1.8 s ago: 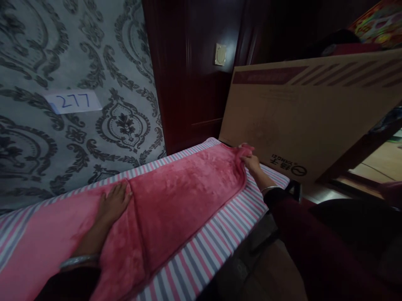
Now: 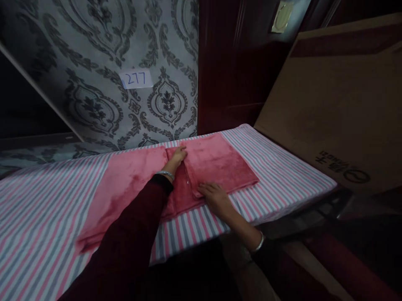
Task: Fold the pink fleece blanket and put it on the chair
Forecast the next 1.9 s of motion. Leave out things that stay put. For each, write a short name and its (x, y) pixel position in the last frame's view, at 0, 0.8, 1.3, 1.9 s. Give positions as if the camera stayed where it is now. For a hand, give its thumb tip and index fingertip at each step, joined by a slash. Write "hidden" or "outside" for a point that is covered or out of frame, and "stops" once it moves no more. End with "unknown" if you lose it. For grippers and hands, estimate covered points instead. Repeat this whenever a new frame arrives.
left hand: (188, 154)/(187, 147) (200, 153)/(196, 146) (199, 150)/(191, 144) (201, 166)/(199, 157)
right hand: (205, 194)/(195, 190) (192, 193)/(188, 176) stops

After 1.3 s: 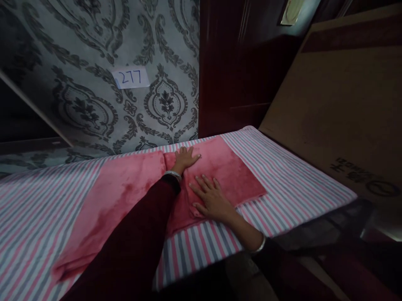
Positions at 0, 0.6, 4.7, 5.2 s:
pink fleece blanket: (171, 188) (169, 188) (127, 202) (121, 208)
left hand: (200, 154)/(192, 147) (202, 172)/(200, 162) (83, 213)/(86, 204) unknown
right hand: (193, 204)/(189, 185) (192, 203)/(189, 186) (179, 203)/(178, 201) (160, 229)/(167, 200)

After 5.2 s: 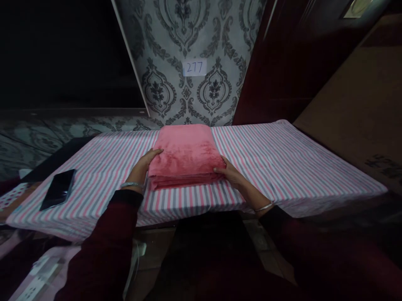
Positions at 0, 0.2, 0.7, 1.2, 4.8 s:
pink fleece blanket: (186, 155) (192, 156) (211, 165) (212, 165) (200, 163)
right hand: (213, 170)/(214, 157) (228, 152)/(227, 145) (250, 155)/(246, 159) (241, 158)/(245, 153) (227, 142)/(226, 139)

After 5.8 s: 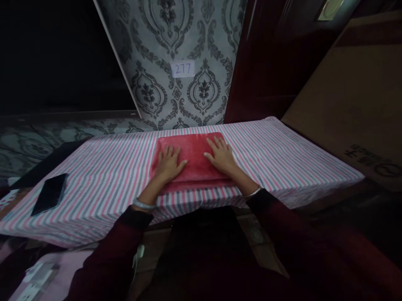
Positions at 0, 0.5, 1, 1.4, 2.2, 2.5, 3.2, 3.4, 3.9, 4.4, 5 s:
left hand: (184, 161)/(178, 149) (189, 171)/(182, 157) (188, 172)/(182, 158) (191, 168)/(188, 157) (196, 176)/(195, 166) (196, 177)/(195, 166) (173, 172)/(168, 162) (174, 174)/(168, 163) (170, 173)/(166, 163) (185, 137)/(181, 131) (186, 147)/(182, 142)
right hand: (205, 154)/(208, 140) (202, 164)/(207, 152) (203, 165)/(207, 153) (201, 163)/(199, 152) (198, 173)/(196, 163) (199, 173)/(196, 163) (209, 166)/(209, 156) (209, 168)/(210, 158) (211, 166)/(210, 157) (195, 135)/(196, 131) (194, 145)/(196, 142)

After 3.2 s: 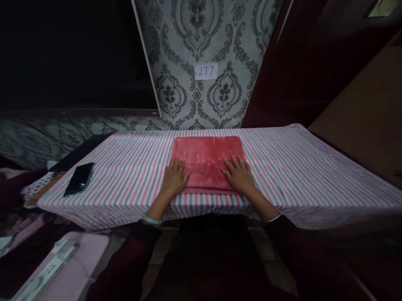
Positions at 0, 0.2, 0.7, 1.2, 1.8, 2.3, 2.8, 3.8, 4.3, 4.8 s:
left hand: (188, 171)/(184, 160) (188, 173)/(183, 162) (185, 172)/(181, 162) (202, 138)/(198, 132) (202, 147)/(198, 143) (202, 148)/(198, 143) (202, 148)/(198, 143) (192, 141)/(188, 141) (188, 145)/(184, 142) (183, 146)/(182, 142)
right hand: (224, 169)/(225, 159) (224, 171)/(226, 161) (226, 169)/(226, 160) (212, 137)/(214, 133) (210, 146)/(212, 143) (211, 147)/(213, 144) (211, 148)/(213, 145) (221, 141)/(221, 140) (223, 146)/(225, 142) (225, 146)/(226, 142)

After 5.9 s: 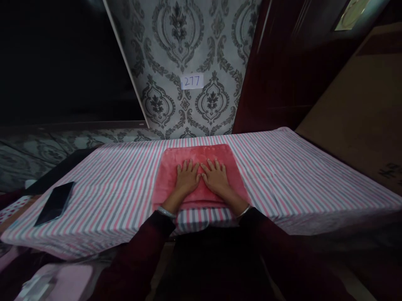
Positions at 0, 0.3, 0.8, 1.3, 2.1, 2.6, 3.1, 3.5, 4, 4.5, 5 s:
right hand: (203, 174)/(201, 165) (203, 175)/(202, 166) (204, 174)/(202, 165) (217, 178)/(216, 168) (206, 188)/(204, 176) (207, 192)/(204, 179) (220, 195)/(219, 182) (237, 197)/(226, 182) (241, 194)/(233, 185) (205, 151)/(204, 143) (199, 159)/(199, 153)

